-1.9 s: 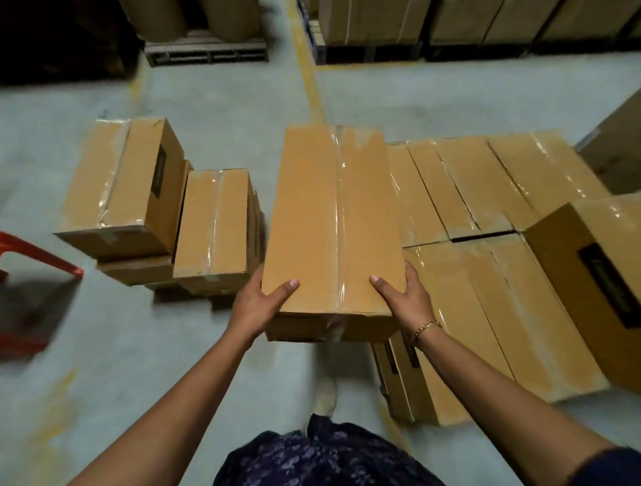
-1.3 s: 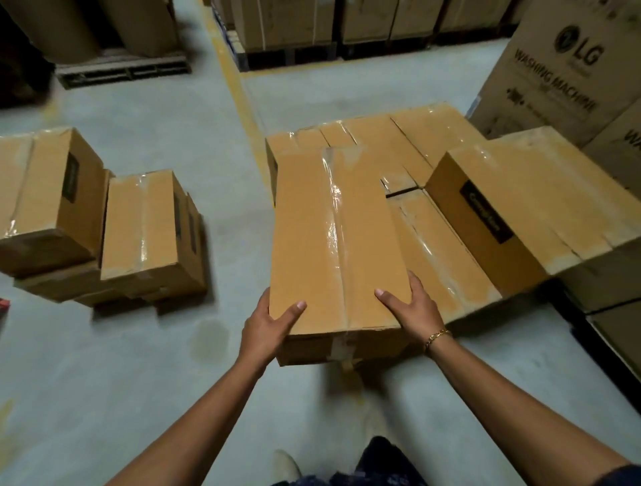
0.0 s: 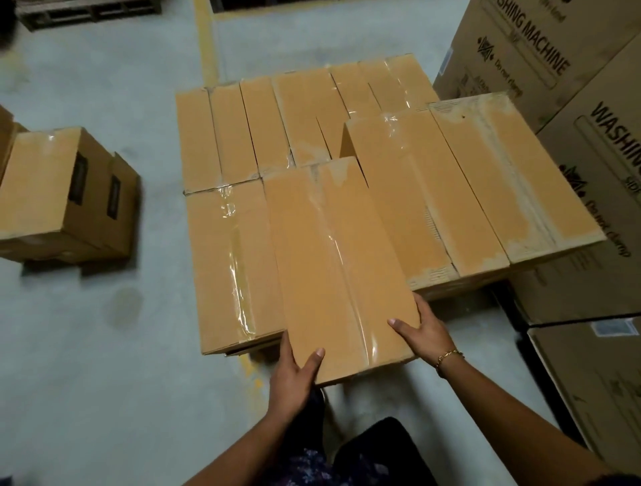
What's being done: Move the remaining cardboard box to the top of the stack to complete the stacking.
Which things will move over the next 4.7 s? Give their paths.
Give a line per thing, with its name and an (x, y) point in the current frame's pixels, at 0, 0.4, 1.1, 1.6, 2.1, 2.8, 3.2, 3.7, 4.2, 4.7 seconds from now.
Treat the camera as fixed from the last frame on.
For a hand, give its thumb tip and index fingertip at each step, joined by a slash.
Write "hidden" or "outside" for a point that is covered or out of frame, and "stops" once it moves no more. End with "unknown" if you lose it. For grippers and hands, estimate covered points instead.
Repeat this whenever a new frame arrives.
taped brown cardboard box: (340, 263) (332, 260) (331, 263) (322, 232) (318, 217) (319, 213) (317, 211) (316, 212) (327, 211) (327, 211)
left hand: (323, 348)/(289, 327) (346, 367)/(303, 332) (339, 391)/(298, 341) (324, 342)/(289, 301) (317, 323)/(280, 282) (302, 326)/(290, 292) (304, 325)/(292, 296) (304, 325)/(293, 294) (307, 322)/(278, 298) (177, 364)/(147, 345)
right hand: (389, 322)/(404, 295) (394, 355)/(409, 309) (422, 371)/(433, 303) (402, 318)/(418, 260) (397, 299)/(404, 250) (404, 297)/(405, 252) (403, 297)/(403, 253) (402, 294)/(403, 254) (413, 305)/(419, 262) (324, 312)/(331, 264)

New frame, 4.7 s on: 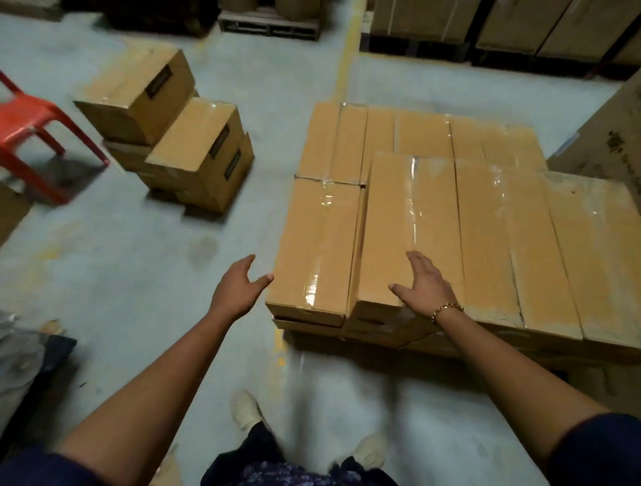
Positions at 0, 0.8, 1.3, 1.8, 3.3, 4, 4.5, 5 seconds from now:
taped brown cardboard box: (135, 92) (135, 92) (135, 92) (135, 92) (168, 89) (227, 96) (245, 139) (253, 198)
left hand: (271, 273)/(252, 254) (65, 192)/(61, 189) (53, 98)/(49, 103) (55, 71)/(54, 77) (89, 62)/(89, 66) (126, 50)/(129, 56) (137, 90)/(149, 97) (145, 152)/(160, 163)
right hand: (390, 285)/(408, 252) (174, 190)/(194, 171) (128, 103)/(148, 96) (103, 79)/(124, 81) (118, 64)/(138, 74) (157, 67)/(181, 78) (168, 116)/(192, 127) (180, 179)/(212, 193)

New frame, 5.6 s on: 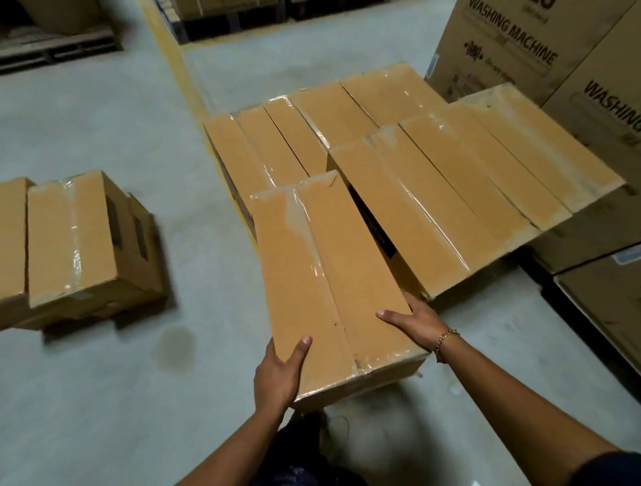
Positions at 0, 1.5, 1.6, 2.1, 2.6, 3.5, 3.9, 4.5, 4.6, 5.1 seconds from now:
taped brown cardboard box: (329, 286) (372, 273) (370, 273) (354, 249) (344, 236) (339, 241) (335, 240) (330, 240) stops
left hand: (305, 334)/(286, 334) (392, 391)/(335, 355) (391, 386)/(339, 354) (371, 357)/(323, 328) (362, 341)/(318, 314) (347, 325)/(328, 334) (346, 329)/(330, 334) (346, 331)/(330, 335) (345, 333)/(330, 333) (341, 329)/(320, 320)
right hand: (378, 310)/(388, 293) (450, 352)/(443, 285) (448, 349)/(443, 283) (430, 319)/(428, 265) (425, 304)/(424, 265) (425, 306)/(417, 259) (424, 302)/(414, 260) (422, 301)/(414, 262) (421, 301)/(414, 262) (414, 298)/(412, 263)

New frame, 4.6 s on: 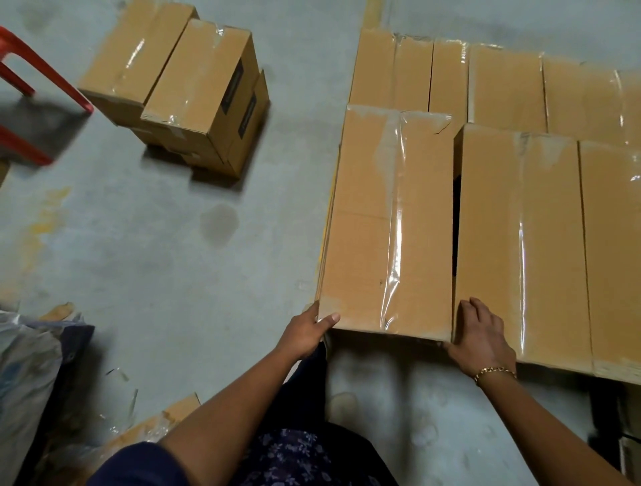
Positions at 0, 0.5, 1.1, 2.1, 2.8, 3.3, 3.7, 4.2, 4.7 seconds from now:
left hand: (339, 312)/(328, 301) (338, 305)/(327, 283) (324, 266)/(339, 279) (324, 263)/(344, 277) (424, 230)/(404, 206) (502, 363)/(466, 304) (493, 360)/(464, 305) (493, 366)/(463, 312) (485, 369)/(464, 314)
right hand: (440, 344)/(465, 302) (435, 336)/(462, 301) (429, 314)/(453, 309) (434, 317)/(445, 315) (505, 301)/(515, 291) (555, 311)/(576, 279) (550, 317)/(566, 285) (549, 325)/(567, 291) (550, 330)/(569, 298)

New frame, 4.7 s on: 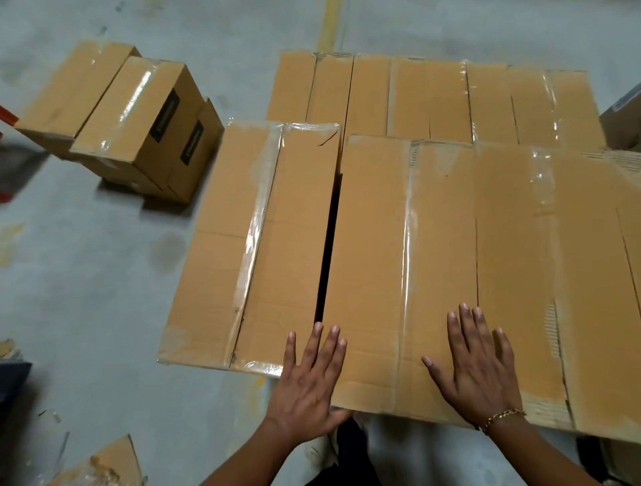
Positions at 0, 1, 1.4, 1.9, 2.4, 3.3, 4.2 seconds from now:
left hand: (353, 409)/(336, 342) (351, 403)/(336, 338) (353, 395)/(326, 324) (347, 384)/(325, 320) (337, 387)/(316, 328) outside/(201, 422) outside
right hand: (431, 357)/(457, 317) (426, 349)/(448, 309) (428, 352)/(461, 309) (424, 346)/(453, 301) (429, 408)/(476, 337) outside/(432, 410) (77, 271)/(127, 223)

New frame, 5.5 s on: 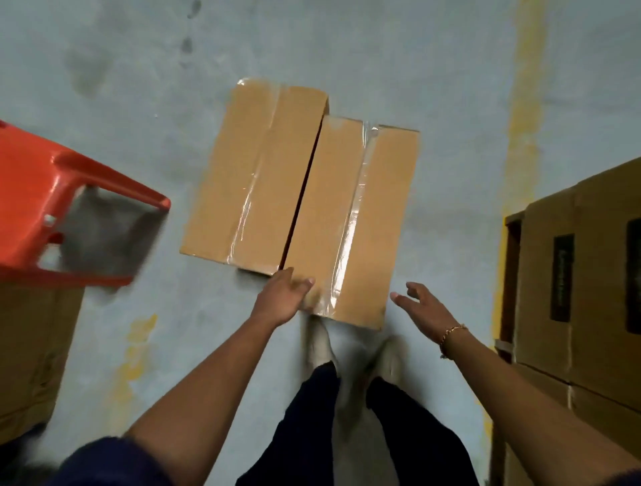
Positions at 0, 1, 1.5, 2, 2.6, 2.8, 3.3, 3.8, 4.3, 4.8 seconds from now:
taped brown cardboard box: (351, 220) (470, 199) outside outside outside outside outside outside outside outside
left hand: (311, 277)/(291, 267) (413, 189)/(387, 151) outside outside outside outside outside outside outside outside
right hand: (391, 291)/(406, 282) (553, 235)/(556, 222) outside outside outside outside outside outside outside outside

